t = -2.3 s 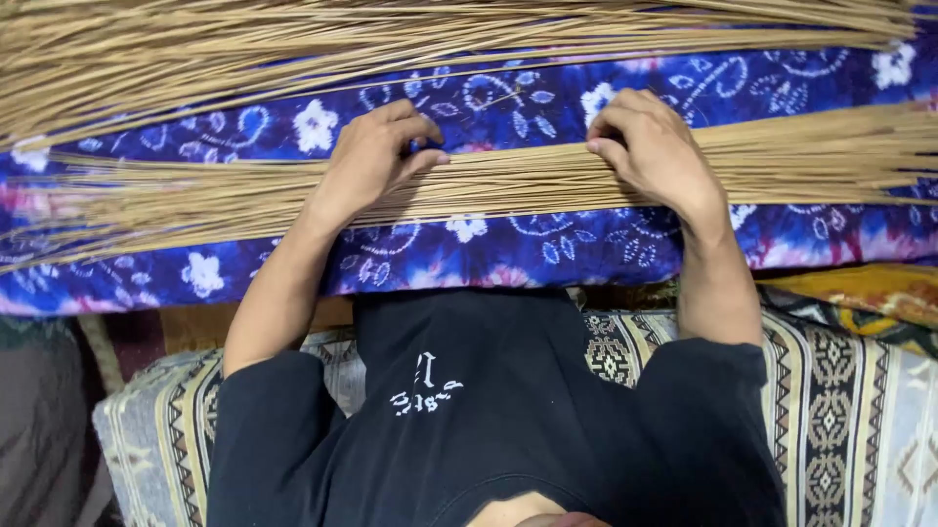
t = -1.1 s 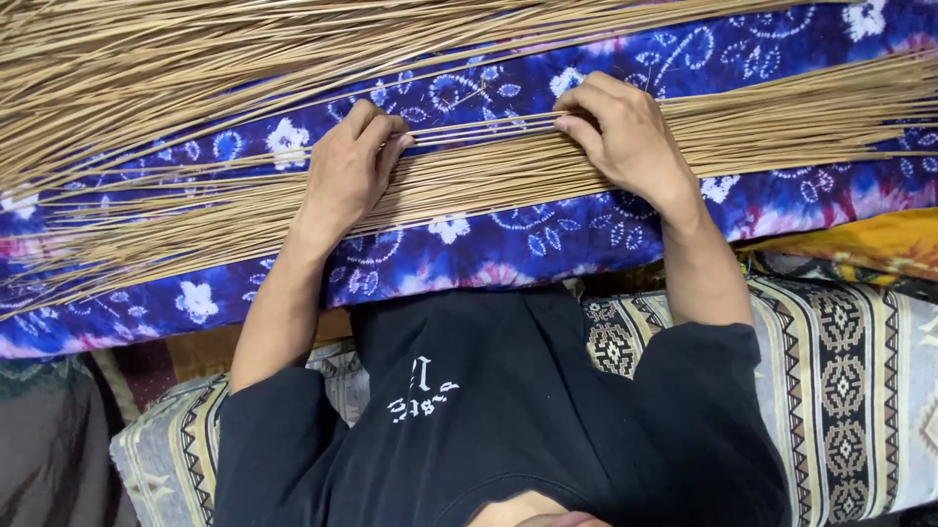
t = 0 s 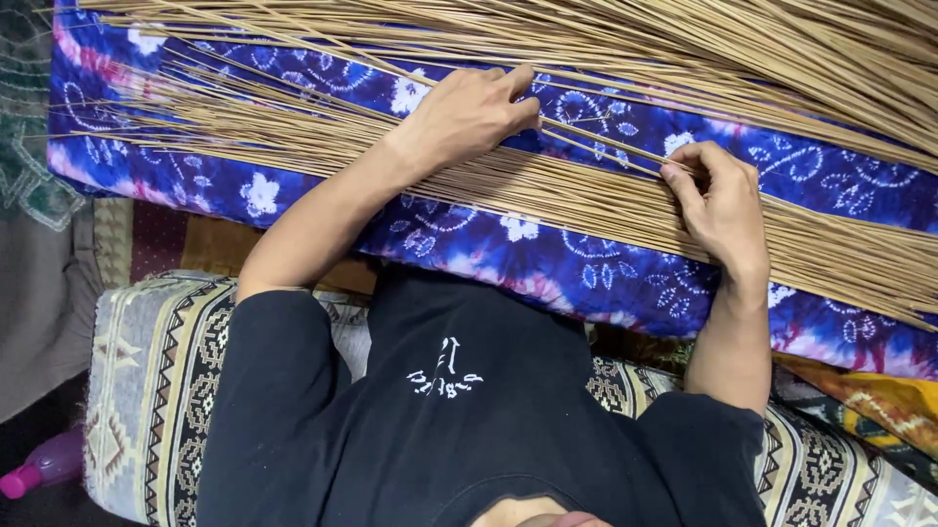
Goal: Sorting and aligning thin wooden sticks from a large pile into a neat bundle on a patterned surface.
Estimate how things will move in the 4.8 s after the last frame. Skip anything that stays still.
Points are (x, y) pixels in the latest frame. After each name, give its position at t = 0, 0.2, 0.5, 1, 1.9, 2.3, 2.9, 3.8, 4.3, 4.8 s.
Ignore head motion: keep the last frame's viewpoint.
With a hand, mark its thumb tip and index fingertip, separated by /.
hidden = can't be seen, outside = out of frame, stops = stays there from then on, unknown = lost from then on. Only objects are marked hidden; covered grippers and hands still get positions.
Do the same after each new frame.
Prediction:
small bundle of wooden sticks: (557, 190) (557, 190) (557, 190) (565, 196) (545, 209) (550, 201) stops
pair of thin wooden sticks: (564, 133) (564, 134) (563, 161) hidden hidden hidden hidden hidden hidden hidden
thin wooden stick: hidden hidden hidden hidden (571, 86) (571, 86) (567, 93) (572, 177) (562, 171) (562, 171)
left hand: (532, 121)/(520, 109) (538, 121)/(513, 110) (527, 150)/(521, 142) (527, 169)/(525, 151) (460, 167)/(493, 88) (492, 113)/(489, 74) (494, 69)/(486, 67) (495, 170)/(489, 170) (513, 69)/(502, 61) (513, 61)/(500, 57)
right hand: (667, 166)/(670, 164) (670, 170)/(669, 168) (653, 192)/(659, 180) (638, 189)/(641, 168) (636, 198)/(653, 151) (651, 152)/(667, 127) (671, 110)/(681, 113) (649, 207)/(649, 202) (684, 101)/(692, 98) (678, 99)/(693, 101)

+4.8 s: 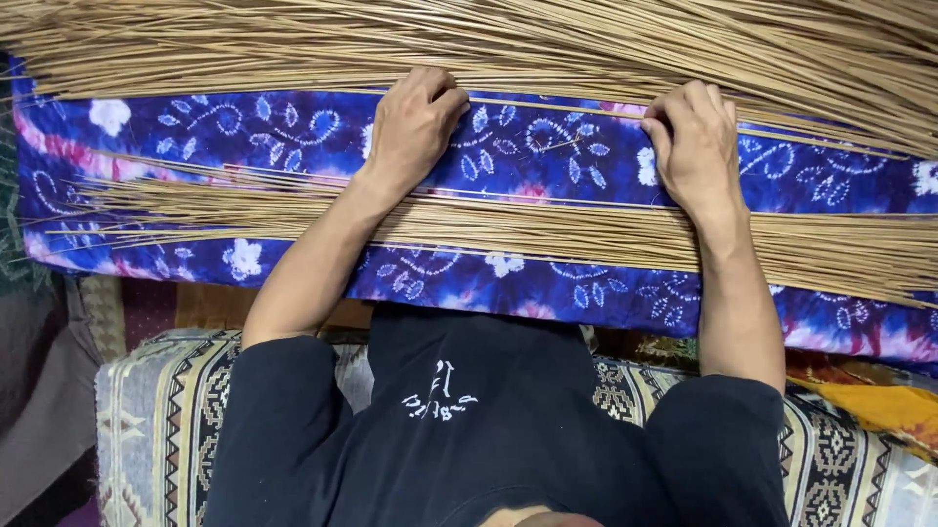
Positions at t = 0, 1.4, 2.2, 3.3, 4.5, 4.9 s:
thin wooden stick: (542, 105) (536, 107) (575, 109) (560, 112) (544, 119) hidden
left hand: (470, 102)/(456, 100) (426, 81)/(472, 61) (392, 100)/(437, 78) (475, 131)/(467, 123) (466, 108)/(459, 103) (448, 87)/(447, 82)
right hand: (638, 118)/(653, 118) (690, 119)/(685, 115) (727, 147)/(696, 121) (641, 147)/(649, 148) (634, 142)/(651, 142) (740, 107)/(716, 89)

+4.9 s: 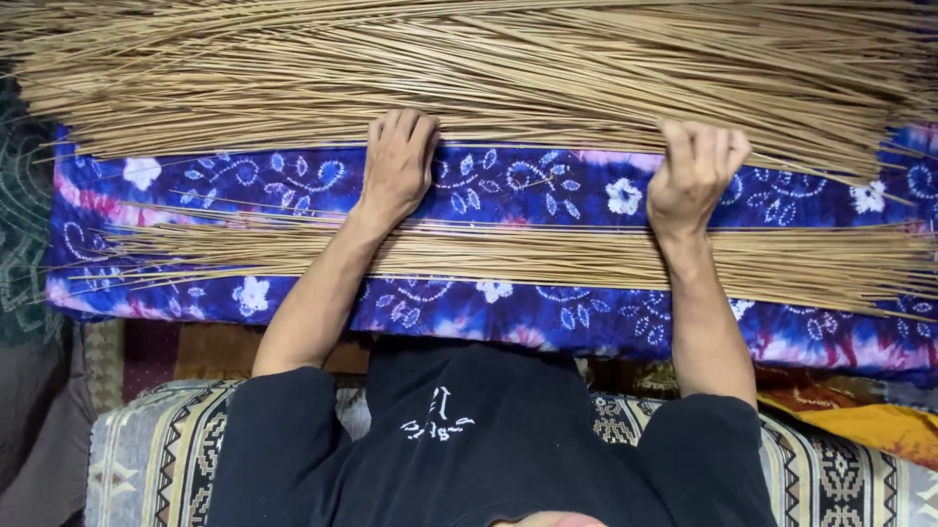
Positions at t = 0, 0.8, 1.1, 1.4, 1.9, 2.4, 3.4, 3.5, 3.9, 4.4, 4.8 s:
thin wooden stick: hidden hidden hidden (524, 163) (519, 227) hidden hidden hidden hidden hidden hidden
thin wooden stick: hidden hidden hidden hidden hidden (524, 147) (528, 148) (529, 148) (530, 148) (547, 159) (550, 150)
left hand: (437, 135)/(436, 131) (377, 125)/(419, 106) (368, 124)/(417, 98) (430, 159)/(474, 144) (447, 234)/(447, 228) (469, 151)/(458, 148) (414, 123)/(452, 108) (417, 127)/(451, 108) (424, 151)/(449, 132) (451, 164)/(457, 149) (447, 156)/(454, 146)
right hand: (679, 140)/(659, 128) (654, 143)/(639, 140) (692, 147)/(674, 136) (598, 181)/(605, 177) (587, 240)/(591, 236) (588, 148)/(592, 143) (667, 156)/(647, 145) (653, 161)/(634, 151) (652, 170)/(627, 155) (603, 180)/(626, 155) (664, 166)/(689, 177)

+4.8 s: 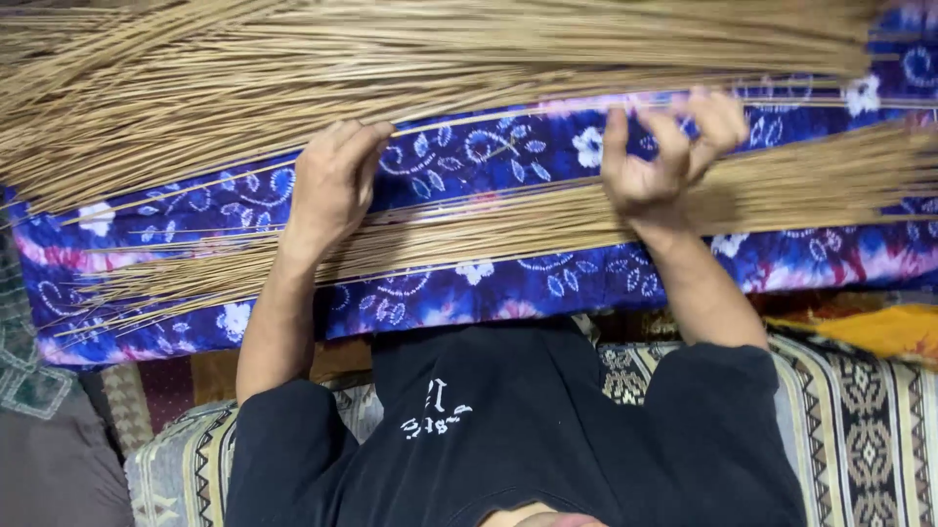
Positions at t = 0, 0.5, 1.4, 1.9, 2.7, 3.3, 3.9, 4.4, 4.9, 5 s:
thin wooden stick: (491, 117) (499, 166) (336, 64) (331, 104) (488, 168) (498, 195) hidden hidden hidden hidden
left hand: (385, 144)/(390, 132) (436, 178)/(450, 165) (351, 141)/(400, 128) (389, 198)/(383, 165) (425, 179)/(426, 171) (414, 211)/(413, 208) (417, 133)/(407, 116) (408, 106)/(412, 101) (396, 104)/(410, 93) (394, 101)/(406, 91)
right hand: (617, 111)/(647, 119) (591, 159)/(554, 154) (491, 188)/(476, 120) (448, 183)/(417, 181) (544, 165)/(545, 154) (584, 184)/(589, 183) (558, 128)/(567, 126) (518, 84)/(516, 74) (505, 90)/(518, 77) (522, 83)/(525, 74)

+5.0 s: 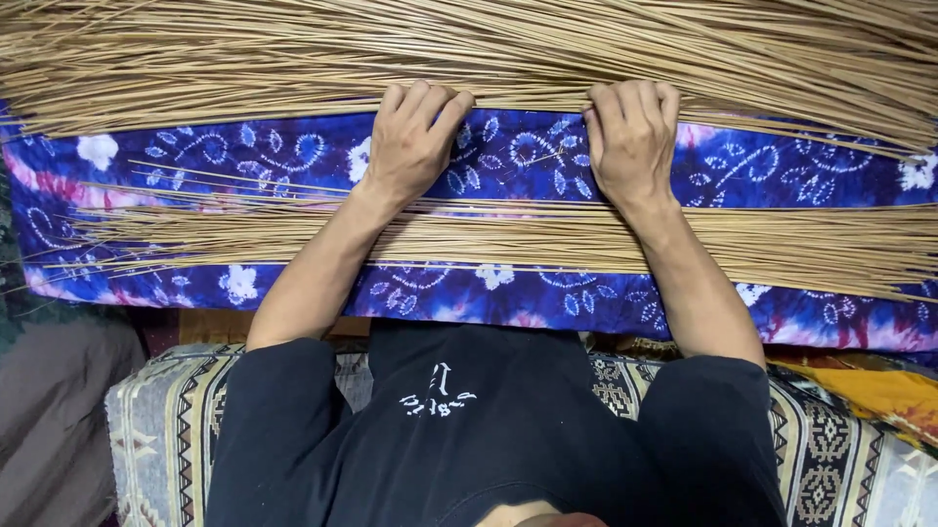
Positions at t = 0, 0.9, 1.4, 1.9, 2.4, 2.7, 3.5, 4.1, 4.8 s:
thin wooden stick: hidden (536, 100) (552, 128) (565, 139) (580, 138) (635, 161) (515, 186) (540, 218) hidden
left hand: (451, 103)/(466, 93) (435, 90)/(444, 82) (452, 125)/(479, 105) (479, 119)/(497, 106) (484, 136)/(513, 116) (557, 231)/(598, 218) (419, 171)/(409, 160) (483, 227)/(495, 219) (463, 114)/(453, 102)
right hand: (587, 103)/(593, 95) (567, 142)/(589, 130) (577, 136)/(569, 124) (649, 155)/(606, 147) (541, 164)/(561, 109) (491, 170)/(501, 115) (610, 210)/(605, 202) (589, 232)/(588, 223) (593, 115)/(598, 106)

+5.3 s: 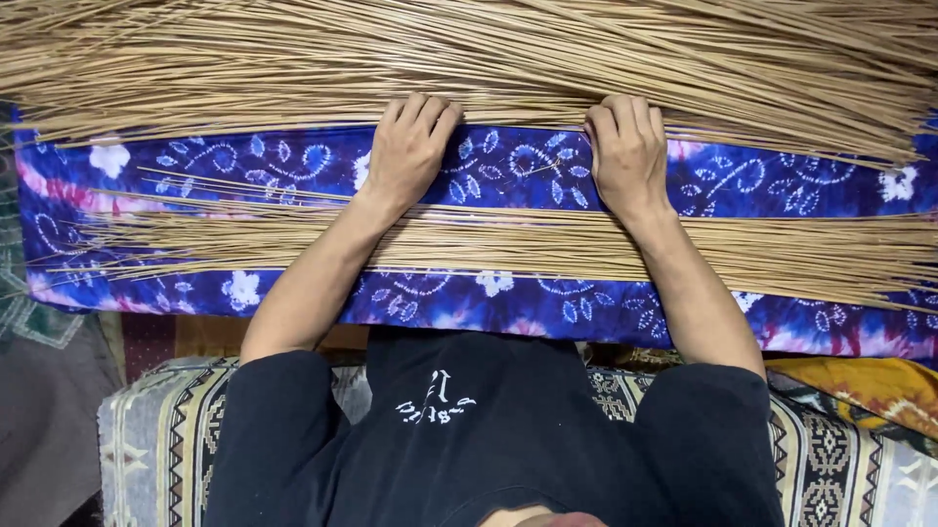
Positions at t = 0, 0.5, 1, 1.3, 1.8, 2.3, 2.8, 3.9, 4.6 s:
thin wooden stick: hidden (535, 127) (571, 103) (587, 95) (620, 101) (688, 132) (677, 157) (320, 103) (517, 196)
left hand: (443, 113)/(455, 105) (458, 116)/(475, 112) (418, 98)/(439, 85) (420, 93)/(438, 83) (460, 122)/(472, 112) (392, 132)/(407, 120) (476, 165)/(494, 152) (493, 189)/(460, 163) (480, 200)/(494, 192)
right hand: (588, 117)/(591, 115) (587, 118)/(595, 117) (692, 101)/(693, 93) (667, 96)/(687, 78) (609, 141)/(645, 111) (785, 135)/(741, 128) (627, 179)/(591, 165) (500, 192)/(485, 189) (540, 203)/(537, 189)

